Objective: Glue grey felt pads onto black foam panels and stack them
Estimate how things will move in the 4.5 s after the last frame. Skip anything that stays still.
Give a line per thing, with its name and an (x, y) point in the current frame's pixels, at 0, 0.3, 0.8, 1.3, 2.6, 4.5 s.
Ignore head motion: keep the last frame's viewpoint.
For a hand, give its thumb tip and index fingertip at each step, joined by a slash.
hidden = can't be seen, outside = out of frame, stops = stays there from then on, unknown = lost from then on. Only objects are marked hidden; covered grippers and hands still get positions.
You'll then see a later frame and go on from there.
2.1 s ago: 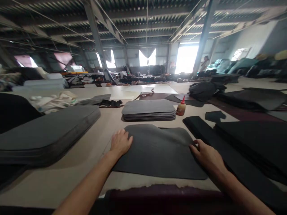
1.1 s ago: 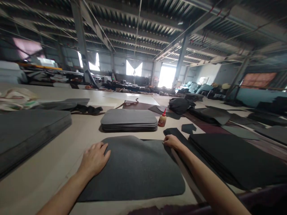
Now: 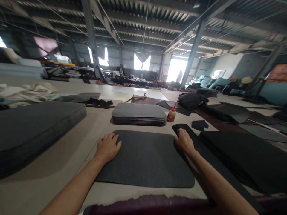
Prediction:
grey felt pad with black foam backing: (145, 156) (144, 158) (144, 158) (144, 158) (144, 158) (137, 93)
left hand: (120, 141)/(118, 136) (119, 140)/(117, 136) (116, 139)/(114, 135) (155, 146)/(154, 140) (131, 169)/(130, 153) (94, 78)/(96, 80)
right hand: (176, 136)/(177, 132) (162, 140)/(165, 134) (163, 143)/(172, 135) (157, 155)/(161, 144) (147, 169)/(150, 152) (169, 84)/(166, 84)

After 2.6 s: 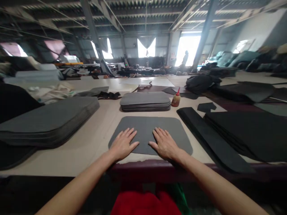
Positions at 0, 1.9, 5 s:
grey felt pad with black foam backing: (150, 134) (135, 81) (145, 98)
black rounded foam panel: (253, 128) hidden (281, 116)
left hand: (138, 143)/(137, 132) (99, 71)/(101, 73) unknown
right hand: (150, 143)/(154, 132) (166, 67)/(164, 68) (262, 124)/(256, 120)

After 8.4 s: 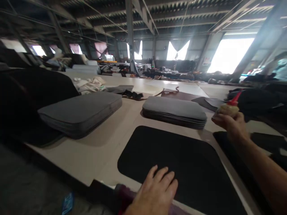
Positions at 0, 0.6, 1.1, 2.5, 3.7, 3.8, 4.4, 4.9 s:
glue bottle with red nozzle: (228, 111) (153, 158) (142, 165) (139, 153) (150, 131) (151, 128) (161, 123) (195, 133)
left hand: (179, 208)/(177, 183) outside/(178, 187) outside/(179, 188) outside/(179, 188) (166, 195)/(169, 169) (166, 196)/(169, 169) (166, 195)/(168, 168) (165, 192)/(168, 168)
right hand: (219, 113)/(222, 111) (159, 163)/(161, 149) (145, 162)/(148, 152) (141, 150)/(141, 144) (151, 129)/(151, 125) (152, 126)/(153, 123) (161, 120)/(162, 117) (194, 129)/(196, 125)

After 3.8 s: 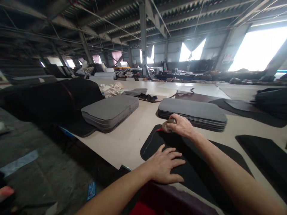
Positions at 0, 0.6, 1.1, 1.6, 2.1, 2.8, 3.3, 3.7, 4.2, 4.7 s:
glue bottle with red nozzle: (169, 125) (178, 121) (213, 131) (263, 149) outside outside outside (265, 211) (222, 182) (193, 164)
left hand: (185, 184)/(187, 162) (184, 183)/(186, 162) (183, 181)/(186, 162) (182, 177)/(186, 161) (182, 177)/(186, 161) (183, 177)/(186, 161) (183, 177)/(185, 161) (176, 168)/(180, 156) (140, 147)/(144, 146) (139, 146)/(146, 139)
right hand: (169, 124)/(170, 121) (178, 119)/(179, 116) (213, 128)/(215, 125) (263, 145)/(266, 141) outside outside outside (272, 212)/(262, 193) (227, 183)/(223, 169) (196, 164)/(195, 155)

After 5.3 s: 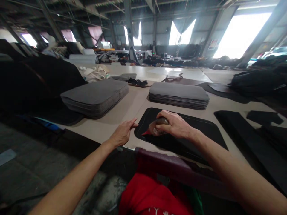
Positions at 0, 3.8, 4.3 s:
glue bottle with red nozzle: (157, 127) (217, 99) (217, 99)
long black strip: (249, 137) (272, 129) (231, 143)
right hand: (158, 126)/(157, 121) (280, 128)/(274, 129) (268, 158)/(267, 162)

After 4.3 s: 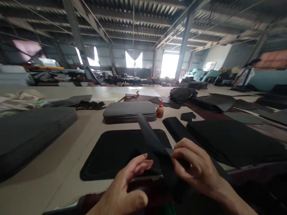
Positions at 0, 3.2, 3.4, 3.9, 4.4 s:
long black strip: (161, 152) (125, 163) (126, 163) (127, 164) (128, 164)
right hand: (176, 158)/(174, 163) (173, 153)/(177, 155) (172, 152)/(176, 155) stops

